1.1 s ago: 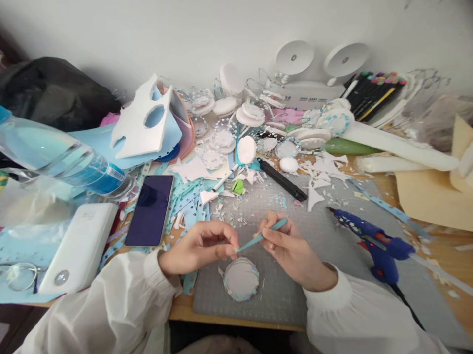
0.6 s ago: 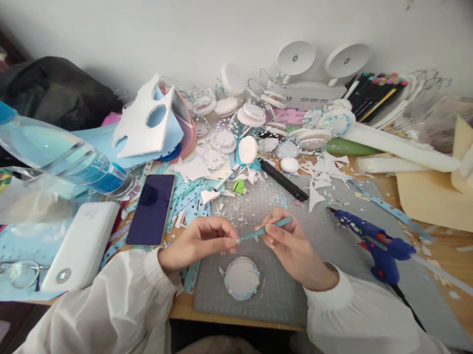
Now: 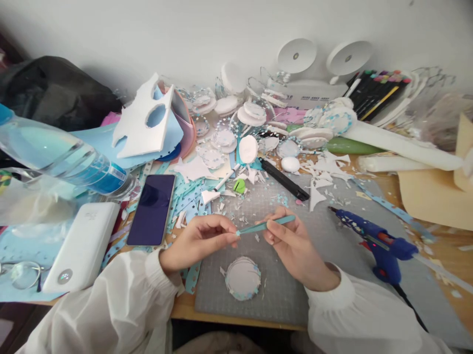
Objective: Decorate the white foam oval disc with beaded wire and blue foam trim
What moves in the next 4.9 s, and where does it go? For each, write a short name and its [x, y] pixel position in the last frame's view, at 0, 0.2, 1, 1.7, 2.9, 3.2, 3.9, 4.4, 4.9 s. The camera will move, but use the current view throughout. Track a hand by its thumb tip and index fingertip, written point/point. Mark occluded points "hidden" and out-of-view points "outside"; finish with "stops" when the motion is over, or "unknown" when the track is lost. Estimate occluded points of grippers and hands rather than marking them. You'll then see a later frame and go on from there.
teal tweezers: [267, 226] [267, 227] [273, 228] [297, 260] [199, 259] stops
blue hot glue gun: [378, 242] [378, 242] [378, 242] [378, 242] [378, 242] [452, 252] [296, 226] [292, 228] [292, 228]
left hand: [238, 239]/[237, 240] [238, 240]/[237, 240] [235, 236]/[231, 241] [230, 226]/[231, 235] [228, 237]/[210, 255] [230, 238]/[212, 255] [233, 241]/[211, 256] stops
right hand: [267, 222]/[273, 226] [268, 223]/[275, 227] [274, 224]/[283, 227] [277, 246]/[278, 255] [364, 253]/[370, 248] [400, 249]/[403, 247] [283, 237]/[297, 256] stops

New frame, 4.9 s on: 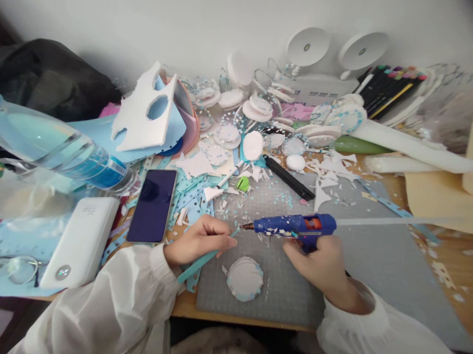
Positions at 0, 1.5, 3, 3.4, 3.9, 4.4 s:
teal tweezers: [205, 260] [257, 279] [317, 227] [307, 240] [312, 219] [291, 214]
blue hot glue gun: [298, 228] [395, 247] stops
white foam disc with beaded wire: [245, 278] [245, 278] [256, 245] [250, 241] [251, 252] [241, 259]
left hand: [238, 241]/[214, 257] [253, 227]/[227, 259] [246, 261]/[259, 239] [246, 257]/[257, 236] [246, 266]/[253, 234] [179, 216]/[170, 194]
right hand: [289, 236]/[305, 256] [275, 279]/[254, 263] [302, 226]/[304, 228] [287, 238]/[288, 234] [304, 218]/[305, 219] [291, 211]/[293, 212]

